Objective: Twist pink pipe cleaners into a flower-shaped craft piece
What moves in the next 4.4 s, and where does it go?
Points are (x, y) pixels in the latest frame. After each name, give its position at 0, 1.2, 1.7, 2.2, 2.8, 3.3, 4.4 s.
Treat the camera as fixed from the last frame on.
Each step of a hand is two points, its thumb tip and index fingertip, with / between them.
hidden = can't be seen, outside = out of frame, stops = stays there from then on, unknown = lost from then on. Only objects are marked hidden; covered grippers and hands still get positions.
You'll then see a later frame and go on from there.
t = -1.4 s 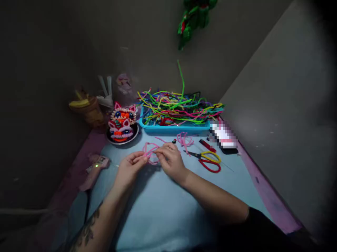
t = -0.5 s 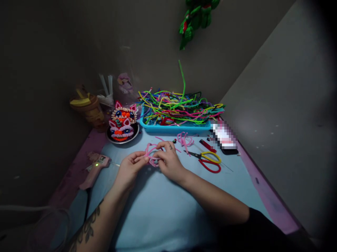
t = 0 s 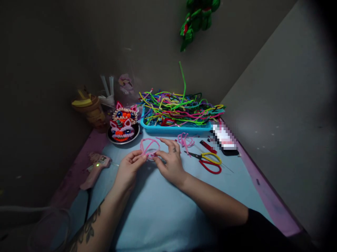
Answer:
right hand: (155, 156)/(154, 155) (154, 157)/(152, 160) (154, 159)/(150, 160) (155, 157)/(150, 159) (155, 158)/(151, 158) (154, 164)/(151, 165) (155, 158)/(154, 160)

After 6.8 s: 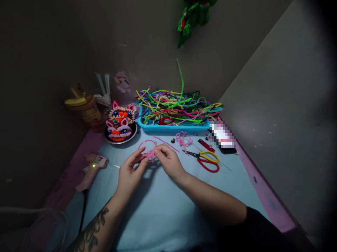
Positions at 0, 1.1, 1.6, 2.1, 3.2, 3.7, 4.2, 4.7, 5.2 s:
pink pipe cleaner looped frame: (149, 150) (146, 154) (147, 154) (148, 154) (147, 153) (146, 153) (149, 153) (149, 157) (148, 160)
right hand: (155, 150)/(155, 156) (152, 156)/(151, 154) (150, 159)/(147, 160) (153, 157)/(150, 160) (153, 160)/(150, 162) (153, 156)/(151, 155) stops

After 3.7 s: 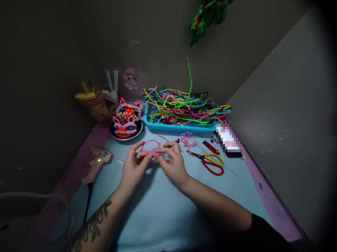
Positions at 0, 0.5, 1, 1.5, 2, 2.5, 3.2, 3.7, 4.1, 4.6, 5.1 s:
pink pipe cleaner looped frame: (152, 150) (155, 151) (154, 155) (154, 157) (152, 156) (153, 157) (152, 157) (151, 155) (153, 157) stops
left hand: (153, 154)/(144, 144) (155, 158)/(147, 146) (154, 157)/(146, 145) (155, 156)/(146, 144) (158, 160)/(148, 147) (156, 157)/(145, 145) (154, 157)/(145, 146) (155, 162)/(149, 149) (154, 158)/(145, 145) (153, 156)/(145, 145) (154, 159)/(146, 147)
right hand: (158, 154)/(156, 153) (158, 155)/(157, 157) (158, 154)/(157, 153) (159, 153)/(157, 155) (157, 157)/(157, 159) (157, 157)/(154, 158) (155, 158)/(154, 156) (157, 158)/(157, 160) (157, 153)/(156, 156) (155, 160)/(155, 161) (154, 162)/(155, 163)

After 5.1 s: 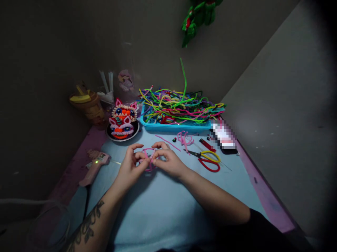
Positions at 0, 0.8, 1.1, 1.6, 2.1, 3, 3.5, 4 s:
pink pipe cleaner looped frame: (149, 159) (151, 146) (148, 148) stops
left hand: (150, 159)/(143, 147) (144, 152)/(142, 151) (150, 154)/(149, 157) (148, 153)/(142, 150) (149, 153)/(137, 150) (150, 155)/(138, 150) stops
right hand: (151, 161)/(152, 163) (157, 150)/(156, 151) (154, 153)/(153, 155) (153, 156)/(152, 157) (151, 156)/(151, 159) stops

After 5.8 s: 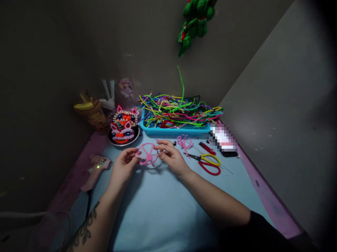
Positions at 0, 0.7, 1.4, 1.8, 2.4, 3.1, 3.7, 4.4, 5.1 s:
pink pipe cleaner looped frame: (149, 155) (155, 150) (145, 146) (153, 118) (165, 119) (166, 120) stops
left hand: (143, 156)/(138, 151) (144, 154)/(139, 147) (140, 144)/(135, 138) (147, 117)/(143, 110) (160, 114)/(161, 111) (166, 120)/(165, 116) (167, 123)/(163, 116) (168, 122)/(163, 115) (169, 119)/(164, 114)
right hand: (157, 153)/(154, 149) (163, 147)/(163, 144) (184, 141)/(180, 141) (160, 139)/(155, 139) (175, 116)/(171, 117) (176, 118)/(169, 119) (174, 118)/(168, 120) stops

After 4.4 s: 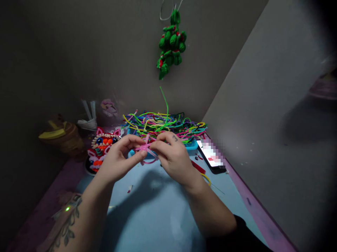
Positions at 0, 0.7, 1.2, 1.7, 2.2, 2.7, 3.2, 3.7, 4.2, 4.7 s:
pink pipe cleaner looped frame: (148, 150) (148, 151) (148, 150) (145, 145) (145, 144) (146, 142) (148, 140) (147, 145) (145, 138) (146, 141)
straight pink pipe cleaner: hidden hidden (164, 131) (156, 121) (155, 119) (155, 116) (154, 117) (167, 131) (169, 128) (173, 132)
left hand: (149, 152)/(145, 144) (148, 151)/(145, 142) (149, 150)/(147, 143) (146, 146)/(142, 139) (147, 148)/(144, 141) (148, 150)/(146, 144) (148, 149)/(148, 144) (142, 150)/(141, 138) (136, 141)/(132, 137) (149, 145)/(141, 133)
right hand: (156, 146)/(147, 150) (153, 148)/(147, 150) (153, 146)/(149, 147) (150, 148)/(145, 146) (149, 147)/(146, 145) (149, 146)/(153, 144) (151, 142)/(164, 140) (149, 142)/(150, 144) (150, 138)/(150, 139) (150, 140)/(151, 140)

